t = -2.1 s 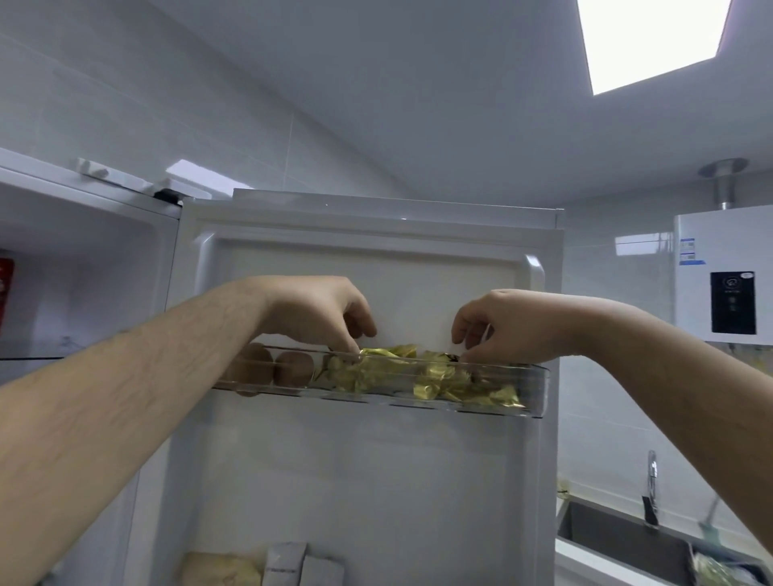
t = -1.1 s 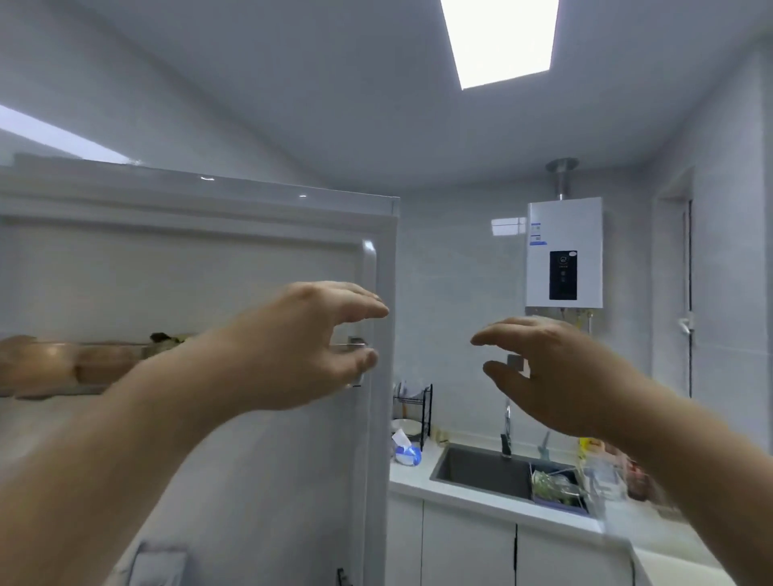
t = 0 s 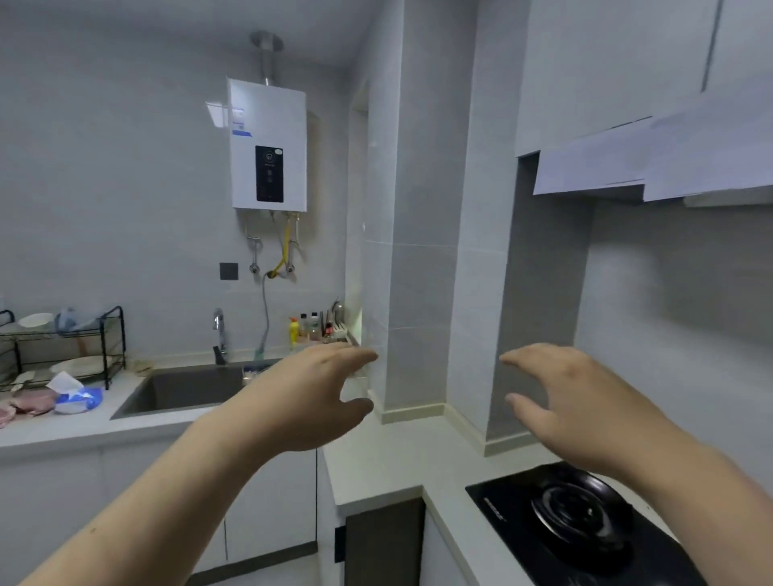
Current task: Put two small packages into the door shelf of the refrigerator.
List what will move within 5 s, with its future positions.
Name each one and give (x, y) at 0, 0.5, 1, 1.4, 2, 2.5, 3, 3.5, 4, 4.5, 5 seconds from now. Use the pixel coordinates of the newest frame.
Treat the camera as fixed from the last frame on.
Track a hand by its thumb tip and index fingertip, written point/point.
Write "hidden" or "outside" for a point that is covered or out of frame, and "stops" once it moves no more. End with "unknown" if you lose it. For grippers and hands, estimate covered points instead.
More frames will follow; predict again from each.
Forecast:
left hand: (380, 393)/(387, 336) (492, 383)/(500, 350) (701, 482)/(717, 449) outside outside outside outside outside outside outside outside
right hand: (506, 388)/(493, 344) (585, 416)/(587, 363) outside outside outside outside outside outside outside outside outside

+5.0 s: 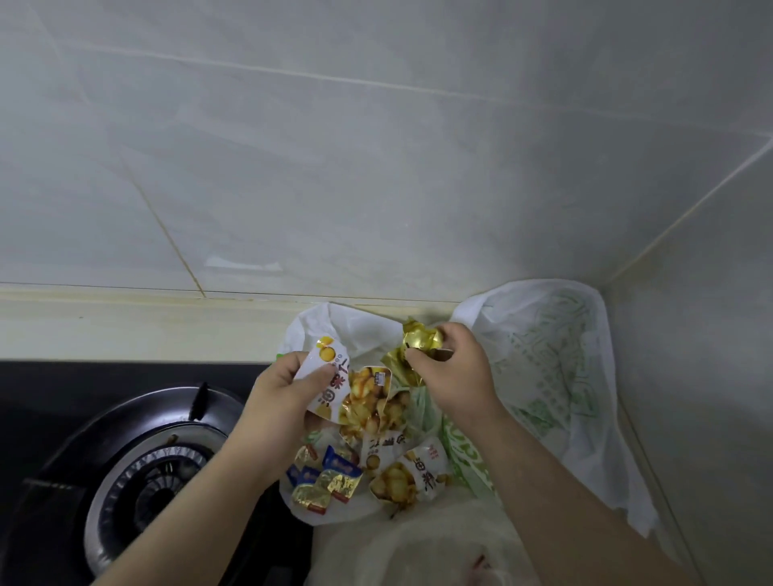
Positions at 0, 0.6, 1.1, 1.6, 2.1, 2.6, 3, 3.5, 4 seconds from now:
golden foil package: (415, 349) (401, 404) (379, 519) outside hidden hidden hidden hidden hidden
small white chestnut snack packet: (342, 384) (215, 471) outside outside hidden hidden hidden hidden hidden
left hand: (330, 368)/(336, 371) (209, 458)/(220, 447) outside outside unknown
right hand: (408, 347)/(423, 334) (394, 413)/(403, 391) (374, 561)/(373, 515) outside unknown

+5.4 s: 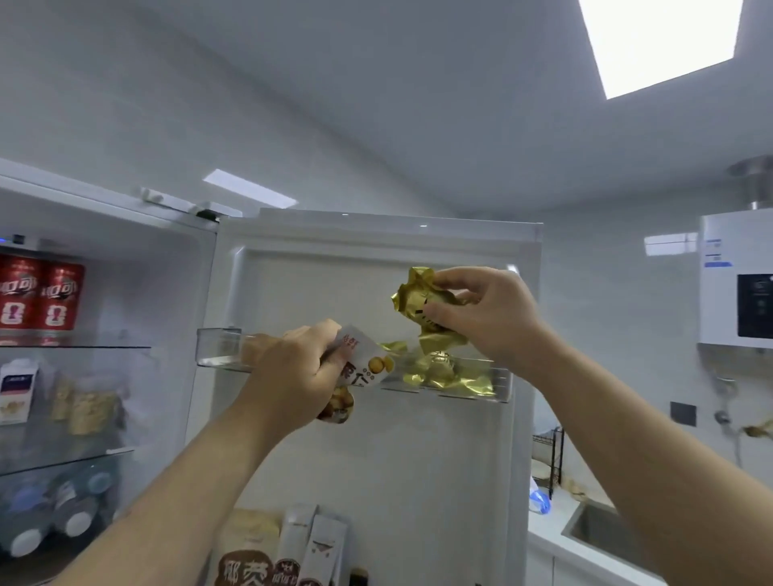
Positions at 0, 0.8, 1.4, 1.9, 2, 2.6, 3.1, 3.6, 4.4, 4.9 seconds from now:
golden foil package: (425, 308) (405, 343) (402, 366) (406, 360) (400, 358) stops
small white chestnut snack packet: (351, 373) (350, 359) (349, 360) (350, 360) (348, 360) (340, 433) (385, 506) (409, 564) outside outside
left hand: (345, 342)/(336, 360) (346, 327)/(340, 347) (347, 322)/(342, 336) (350, 326)/(347, 338) (349, 327)/(345, 345) (330, 406)/(340, 401) (356, 494)/(357, 482) outside outside outside
right hand: (420, 306)/(427, 278) (400, 338)/(396, 332) (388, 353)/(384, 346) (412, 345)/(400, 333) (416, 335)/(406, 324) (371, 440)/(372, 426) (390, 529)/(379, 497) (404, 578)/(402, 559) outside outside

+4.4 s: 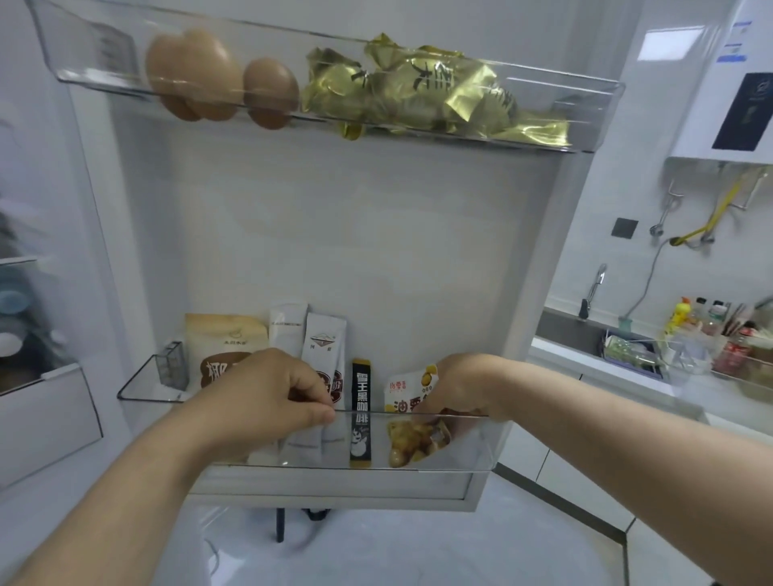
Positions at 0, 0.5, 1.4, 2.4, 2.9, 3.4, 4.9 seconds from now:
small white chestnut snack packet: (415, 419) (405, 430) (395, 440) hidden hidden hidden hidden
left hand: (337, 411)/(333, 418) (333, 413)/(328, 420) (335, 424)/(323, 423) outside outside unknown
right hand: (413, 418)/(425, 410) (405, 433)/(443, 431) (429, 430)/(421, 430) outside unknown

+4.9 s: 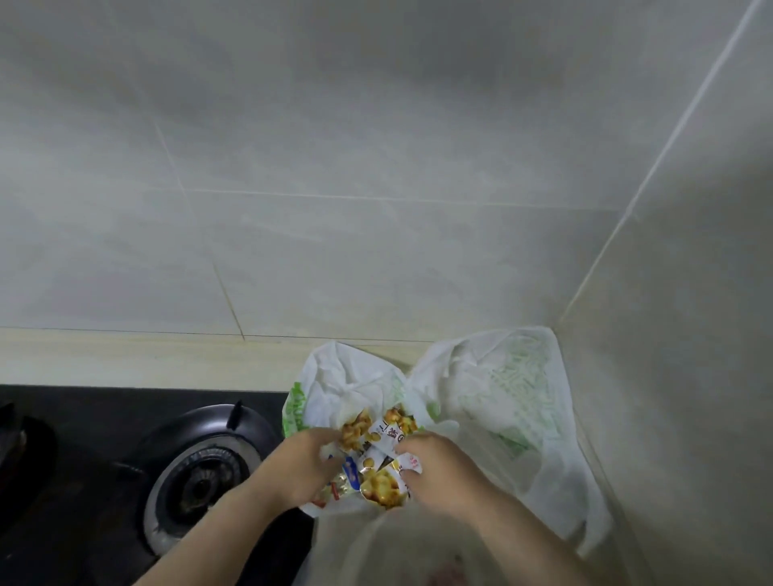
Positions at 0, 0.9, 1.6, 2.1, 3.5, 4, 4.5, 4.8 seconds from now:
small white chestnut snack packet: (354, 434) (356, 427) (329, 396) (294, 426) hidden hidden hidden hidden
small white chestnut snack packet: (388, 480) (398, 470) (418, 427) (395, 426) hidden hidden hidden hidden
left hand: (340, 456)/(348, 453) (366, 444)/(352, 427) (333, 403)/(332, 394) (281, 416)/(307, 404) unknown
right hand: (402, 467)/(394, 445) (418, 472)/(416, 470) (420, 428)/(416, 423) (390, 434)/(391, 416) unknown

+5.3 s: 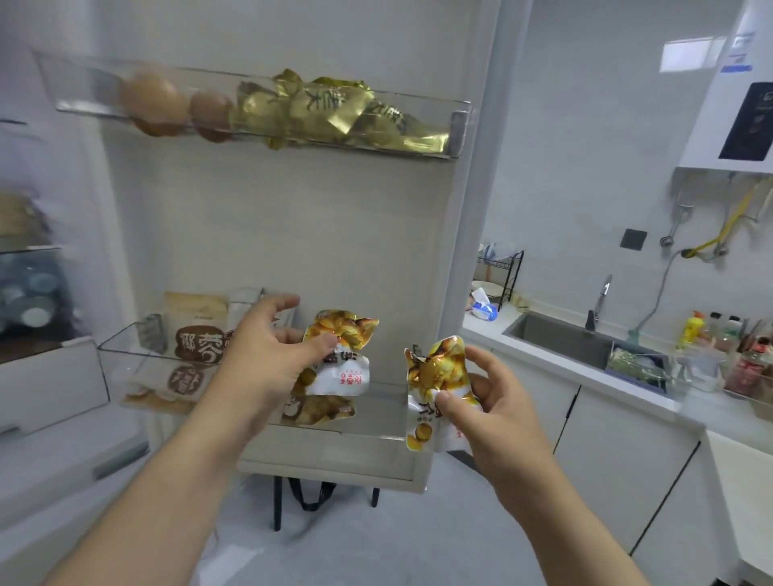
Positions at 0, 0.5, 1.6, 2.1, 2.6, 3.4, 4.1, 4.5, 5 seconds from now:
small white chestnut snack packet: (336, 354) (348, 361) (346, 401) (346, 401) (346, 401) (346, 401) (346, 401) (346, 401) hidden
small white chestnut snack packet: (436, 394) (415, 354) (400, 365) (353, 343) (327, 388) (324, 389) (324, 389) (324, 389) hidden
left hand: (334, 335)/(304, 296) (345, 330)/(330, 313) (316, 357)/(305, 371) (313, 383)/(294, 384) (314, 376)/(292, 378) (311, 376)/(292, 382) (387, 408)/(387, 391) (686, 530)/(669, 477) outside
right hand: (435, 397)/(451, 351) (415, 349)/(422, 314) (399, 359)/(400, 327) (354, 341)/(352, 313) (333, 382)/(332, 385) (399, 387)/(386, 380) (501, 435)/(487, 395) outside unknown

